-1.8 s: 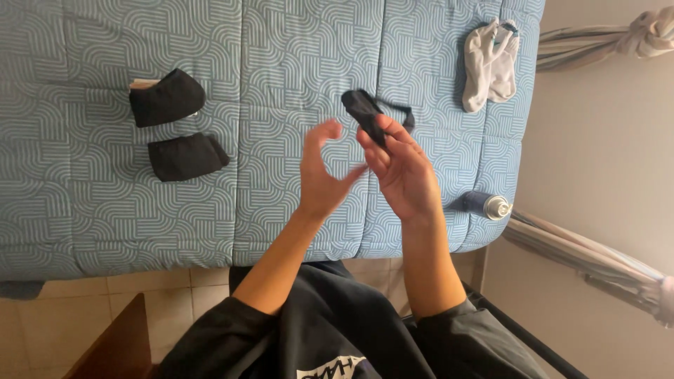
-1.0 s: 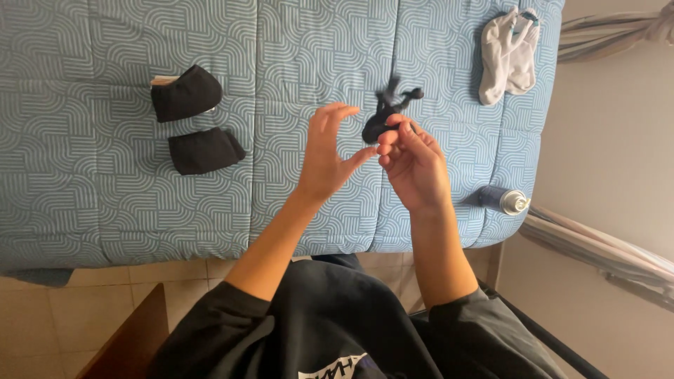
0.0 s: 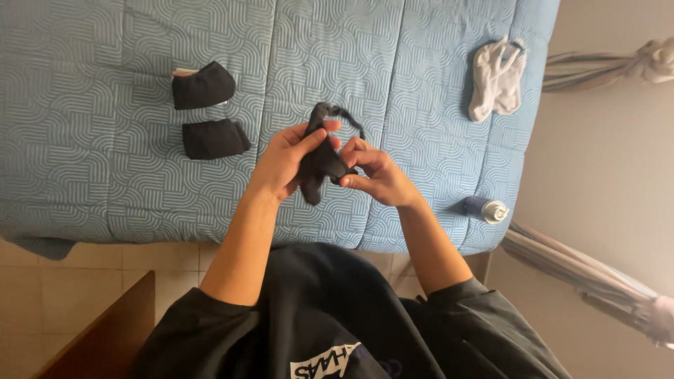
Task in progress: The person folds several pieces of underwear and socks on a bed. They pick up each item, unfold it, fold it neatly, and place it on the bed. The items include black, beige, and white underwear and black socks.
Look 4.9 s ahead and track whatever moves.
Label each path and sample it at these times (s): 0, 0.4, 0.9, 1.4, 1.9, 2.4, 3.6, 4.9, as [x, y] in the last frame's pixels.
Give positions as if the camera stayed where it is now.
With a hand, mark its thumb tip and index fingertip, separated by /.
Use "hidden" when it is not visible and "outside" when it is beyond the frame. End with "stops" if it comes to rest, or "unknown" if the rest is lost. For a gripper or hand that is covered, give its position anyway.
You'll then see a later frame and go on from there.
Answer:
black thong underwear: [320, 160] [337, 194] [327, 195] [314, 206] [319, 186] [277, 234] [237, 195] [332, 262]
left hand: [327, 132]/[334, 125] [314, 188]/[311, 179] [295, 158]/[302, 161] [302, 180]/[298, 173] [260, 179]/[277, 175] [219, 214]/[231, 207] [167, 197]/[185, 195] [249, 315]/[243, 335]
right hand: [343, 184]/[344, 174] [367, 190]/[371, 187] [373, 191]/[371, 187] [378, 221]/[370, 207] [395, 202]/[391, 175] [417, 234]/[412, 243] [384, 258]/[375, 236] [463, 181]/[456, 180]

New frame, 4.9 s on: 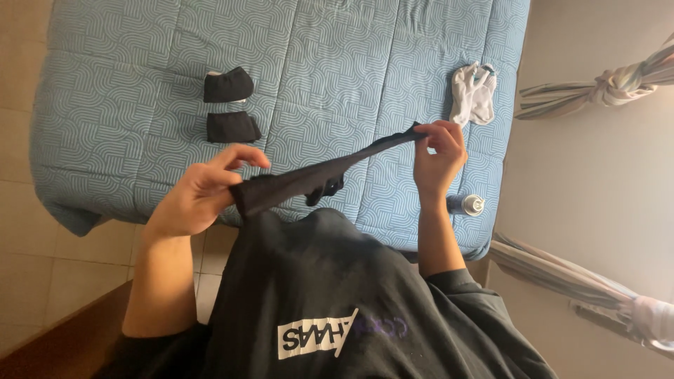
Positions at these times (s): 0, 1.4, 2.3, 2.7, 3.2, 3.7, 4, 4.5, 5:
black thong underwear: [316, 179] [336, 176] [342, 145] [338, 138] [344, 147] stops
left hand: [250, 195]/[244, 212] [223, 187]/[242, 159] [293, 175]/[295, 171] [324, 167]/[328, 163] [337, 181]/[344, 155] stops
right hand: [423, 137]/[416, 132] [499, 157]/[485, 168] [386, 190]/[380, 176] [350, 138]/[362, 127] [345, 115]/[349, 110] [345, 103]/[346, 101] [342, 110]/[349, 114] [350, 108]/[352, 110] [349, 107]/[346, 112]

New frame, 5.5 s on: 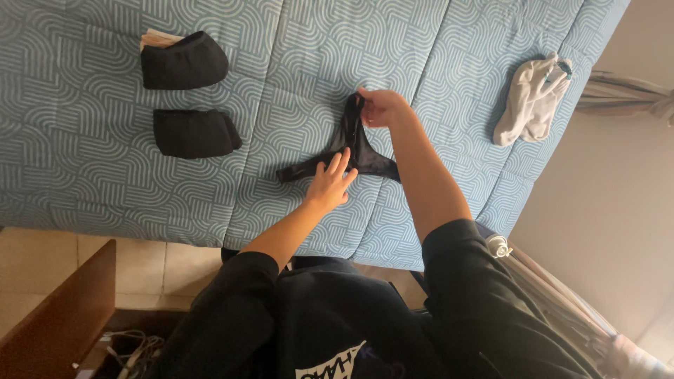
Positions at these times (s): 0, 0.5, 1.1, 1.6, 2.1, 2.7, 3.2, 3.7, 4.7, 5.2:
black thong underwear: [351, 143] [348, 143] [352, 138] [342, 154] [333, 159] [359, 156] [367, 158] [357, 153] [219, 107] [164, 48]
left hand: [342, 195]/[354, 172] [339, 197]/[354, 171] [356, 188]/[357, 148] [335, 168]/[339, 161] [301, 172]/[278, 175] [359, 170]/[358, 156] [357, 186]/[361, 153] [332, 176]/[346, 163] [238, 114]/[217, 100] [177, 64]/[144, 30]
right hand: [355, 88]/[356, 100] [351, 101]/[352, 94] [354, 108]/[349, 93] [351, 164]/[349, 160] [341, 159]/[347, 148] [359, 171]/[359, 169] [394, 162]/[401, 168] [343, 177]/[345, 158] [225, 114]/[209, 96] [168, 53]/[161, 28]

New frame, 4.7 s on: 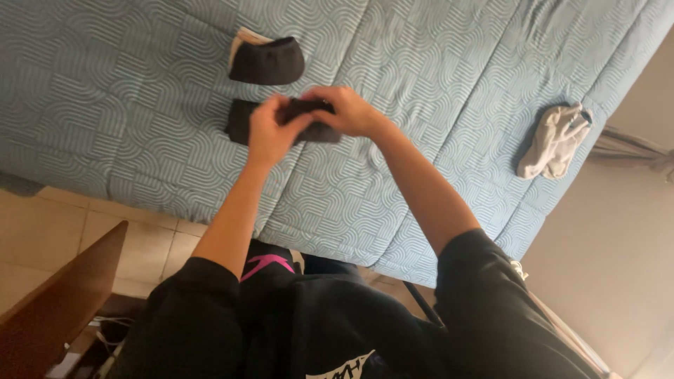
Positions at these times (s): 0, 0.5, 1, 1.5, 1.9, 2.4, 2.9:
black thong underwear: [302, 109] [253, 51] [281, 68] [268, 68] [231, 149] outside outside
black and beige folded underwear stack: [266, 60] [266, 60] [264, 80] [248, 73] [214, 159] outside outside
folded black underwear stack: [241, 122] [241, 122] [241, 122] [247, 141] [281, 260] outside outside
left hand: [316, 118]/[299, 103] [265, 67]/[237, 32] [268, 79]/[255, 53] [257, 77]/[244, 51] [226, 159]/[224, 148] outside outside/[310, 370]
right hand: [309, 116]/[298, 99] [254, 56]/[254, 33] [282, 94]/[320, 72] [246, 154]/[262, 138] [265, 273]/[299, 251] outside outside

